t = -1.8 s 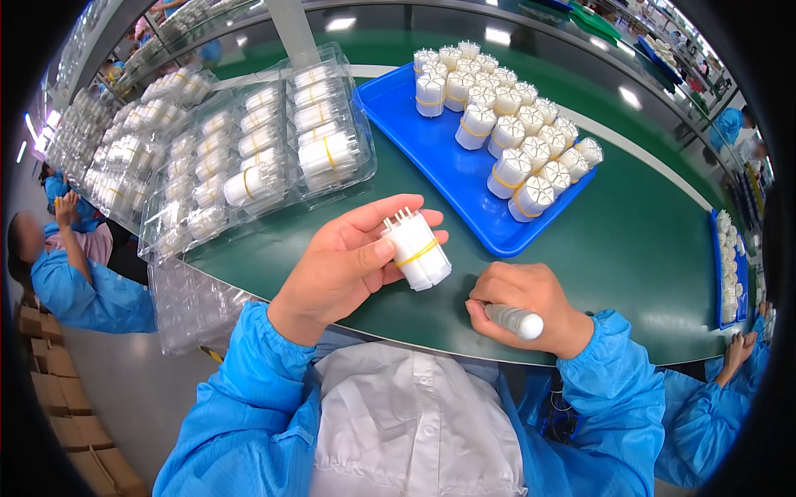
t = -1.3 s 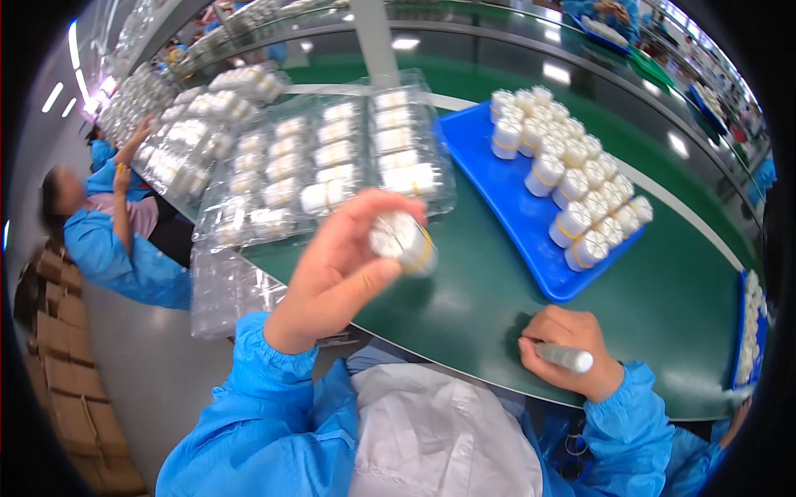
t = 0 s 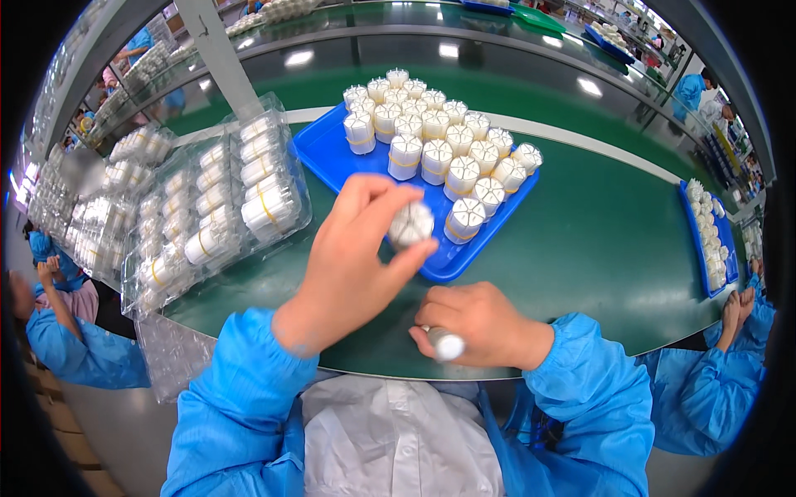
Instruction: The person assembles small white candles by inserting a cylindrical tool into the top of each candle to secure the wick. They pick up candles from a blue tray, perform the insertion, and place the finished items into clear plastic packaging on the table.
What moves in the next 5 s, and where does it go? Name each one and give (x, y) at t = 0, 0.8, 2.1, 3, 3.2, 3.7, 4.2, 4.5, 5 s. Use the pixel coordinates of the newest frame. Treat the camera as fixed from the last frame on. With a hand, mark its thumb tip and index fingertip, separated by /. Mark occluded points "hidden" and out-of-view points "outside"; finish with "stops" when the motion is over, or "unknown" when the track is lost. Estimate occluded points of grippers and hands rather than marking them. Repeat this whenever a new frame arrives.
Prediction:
tape-wrapped cylindrical tool: (443, 342) (510, 322) (511, 291) (516, 280) (512, 289) (483, 319) (480, 317) (476, 330) (437, 351)
banded white candle bundle: (410, 226) (419, 321) (423, 315) (422, 314) (424, 314) (258, 265) (148, 285) (138, 291) (138, 291)
left hand: (422, 251)/(419, 199) (429, 341)/(420, 296) (421, 327)/(421, 278) (425, 335)/(425, 273) (427, 333)/(425, 277) (265, 288)/(234, 237) (143, 294)/(142, 267) (104, 285)/(110, 261) (474, 238)/(469, 189)
right hand: (420, 329)/(430, 326) (432, 303)/(444, 304) (434, 295)/(445, 294) (439, 291)/(447, 290) (437, 293)/(446, 292) (436, 317)/(441, 315) (434, 317)/(438, 316) (432, 323)/(438, 320) (413, 333)/(433, 325)

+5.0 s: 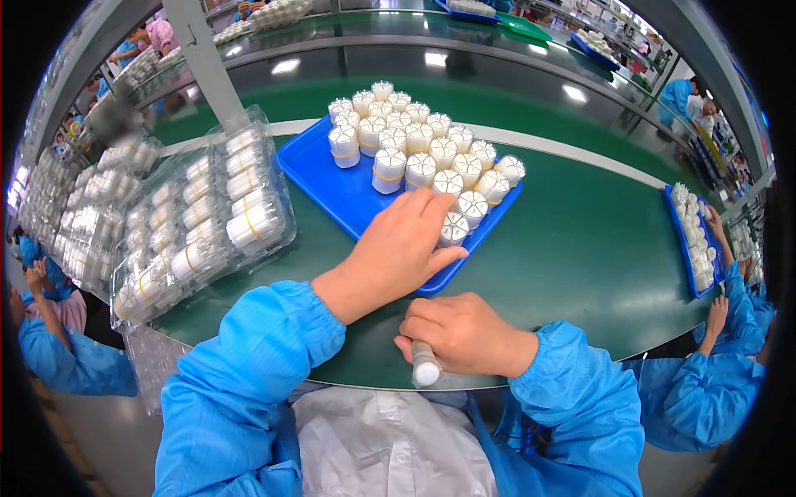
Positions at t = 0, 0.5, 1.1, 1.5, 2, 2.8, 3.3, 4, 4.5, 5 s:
tape-wrapped cylindrical tool: (424, 362) (523, 287) (508, 292) (495, 308) (497, 299) (500, 295) (509, 299) (501, 280) (464, 327) (458, 335)
banded white candle bundle: (453, 231) (406, 324) (407, 324) (409, 324) (408, 324) (408, 325) (410, 326) (388, 309) (307, 278) (251, 164)
left hand: (459, 251)/(454, 203) (417, 348)/(408, 298) (416, 341)/(411, 290) (414, 341)/(411, 291) (414, 341)/(408, 290) (408, 344)/(411, 293) (411, 343)/(409, 290) (375, 324)/(383, 268) (295, 292)/(269, 246) (239, 198)/(227, 153)
right hand: (400, 344)/(419, 337) (437, 296)/(445, 297) (427, 302)/(437, 303) (418, 307)/(427, 305) (420, 306)/(429, 304) (423, 304)/(432, 305) (429, 300)/(436, 299) (429, 293)/(438, 296) (415, 325)/(426, 324) (415, 324)/(428, 322)

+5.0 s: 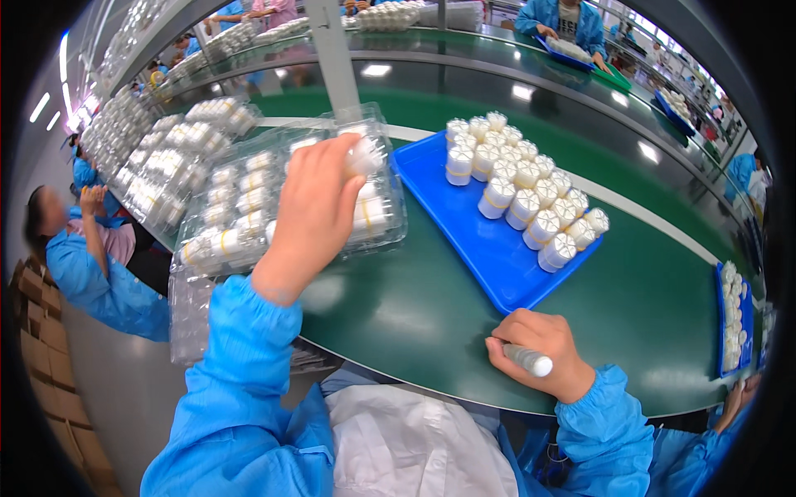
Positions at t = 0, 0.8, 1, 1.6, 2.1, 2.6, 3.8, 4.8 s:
tape-wrapped cylindrical tool: (524, 358) (515, 355) (511, 337) (546, 313) (520, 331) (567, 333) (572, 312) (576, 322)
banded white candle bundle: (363, 158) (352, 174) stops
banded white candle bundle: (522, 209) hidden hidden (465, 322) (465, 326) (472, 333) stops
left hand: (351, 187)/(350, 141) (508, 215)/(514, 186) (493, 210)/(498, 189) (472, 350)/(488, 309) (472, 345)/(480, 307) (481, 360)/(484, 317) (476, 354)/(486, 314) (472, 355)/(483, 310)
right hand: (488, 341)/(501, 341) (477, 353)/(491, 346) (474, 349)/(488, 340) (497, 328)/(511, 315) (492, 331)/(504, 328) (498, 329)/(507, 329) (504, 316)/(509, 318) (504, 321)/(511, 322)

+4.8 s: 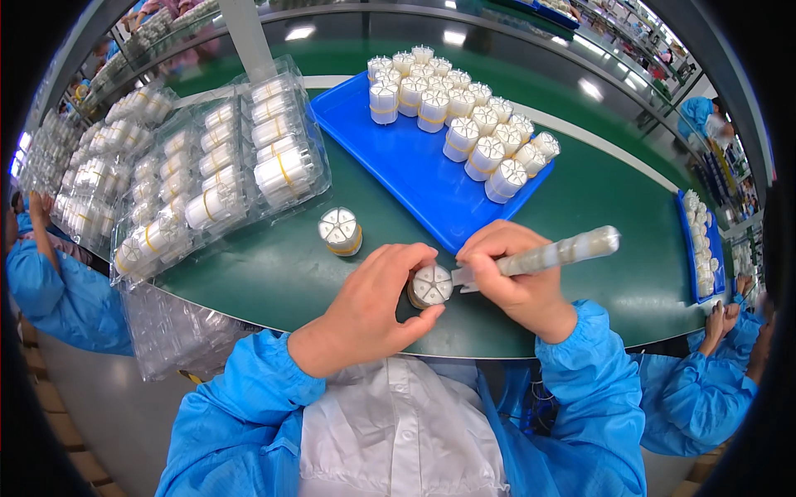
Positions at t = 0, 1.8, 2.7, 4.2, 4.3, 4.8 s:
tape-wrapped cylindrical tool: (544, 257) (504, 283) (475, 306) (523, 262) stops
banded white candle bundle: (430, 287) hidden hidden (273, 113) stops
banded white candle bundle: (383, 103) (383, 103) (383, 103) (432, 281) stops
left hand: (433, 307)/(436, 254) (266, 98)/(246, 80) (354, 85)/(343, 80) (433, 300)/(443, 253) stops
right hand: (462, 265)/(470, 264) (451, 275)/(460, 275) (441, 284)/(457, 284) (450, 266)/(459, 264) (454, 264)/(463, 262) (453, 259)/(462, 261)

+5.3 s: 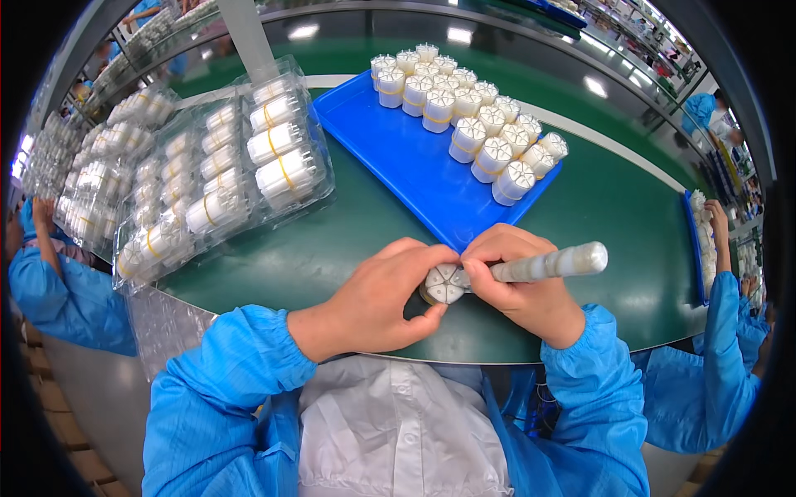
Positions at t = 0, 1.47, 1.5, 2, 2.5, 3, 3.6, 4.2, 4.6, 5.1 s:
tape-wrapped cylindrical tool: (537, 266) (533, 246) (538, 246) (494, 290) (481, 300) (453, 308) (461, 268) (538, 266) (551, 264) (550, 269)
banded white candle bundle: (444, 283) (443, 281) (443, 283) (367, 247) (368, 216) hidden hidden (369, 222) stops
banded white candle bundle: (491, 159) (491, 159) (491, 159) (491, 159) (491, 159) (472, 186) (432, 240) (435, 301) stops
left hand: (437, 307)/(455, 255) (447, 310)/(452, 248) (447, 309)/(450, 246) (377, 269)/(372, 215) (370, 243)/(360, 186) (485, 171)/(499, 138) (427, 260)/(442, 203) (441, 320)/(441, 266) stops
right hand: (465, 264)/(473, 264) (462, 261)/(470, 261) (463, 257)/(470, 258) (446, 285)/(457, 285) (441, 293)/(457, 292) (431, 305)/(444, 299) (433, 292)/(448, 282) (458, 279)/(468, 276) (461, 278)/(472, 275) (462, 277)/(475, 275)

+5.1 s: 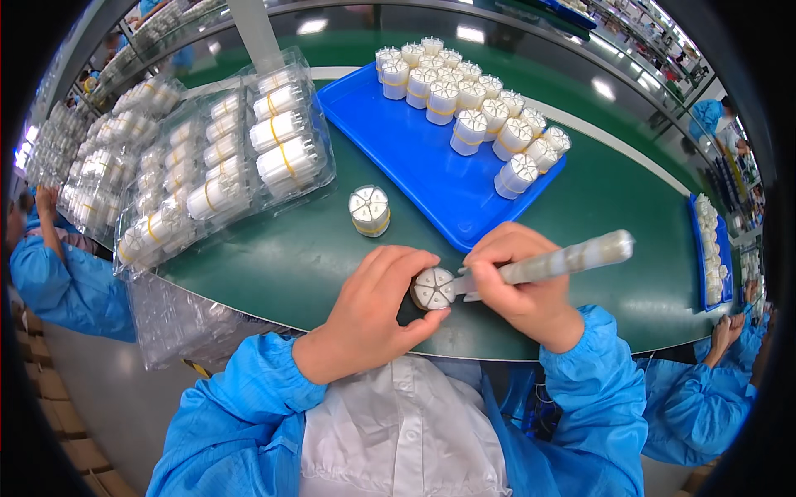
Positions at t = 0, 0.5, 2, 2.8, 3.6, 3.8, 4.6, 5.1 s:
tape-wrapped cylindrical tool: (551, 263) (543, 268) (561, 248) (503, 271) (479, 284) (483, 279) (463, 293) (479, 297)
banded white candle bundle: (433, 290) (437, 289) (402, 287) (264, 61) (281, 54) (321, 7) (293, 36) (275, 58)
left hand: (435, 310)/(436, 260) (434, 312)/(436, 254) (406, 303)/(400, 249) (277, 63)/(256, 44) (431, 146)/(439, 137) (315, 43)/(322, 29) (316, 40)/(321, 29) (517, 189)/(515, 151)
right hand: (461, 269)/(474, 268) (461, 269)/(473, 268) (481, 254)/(490, 257) (456, 273)/(468, 274) (445, 281)/(462, 276) (451, 274)/(465, 274) (445, 280)/(457, 278) (448, 282)/(459, 275)

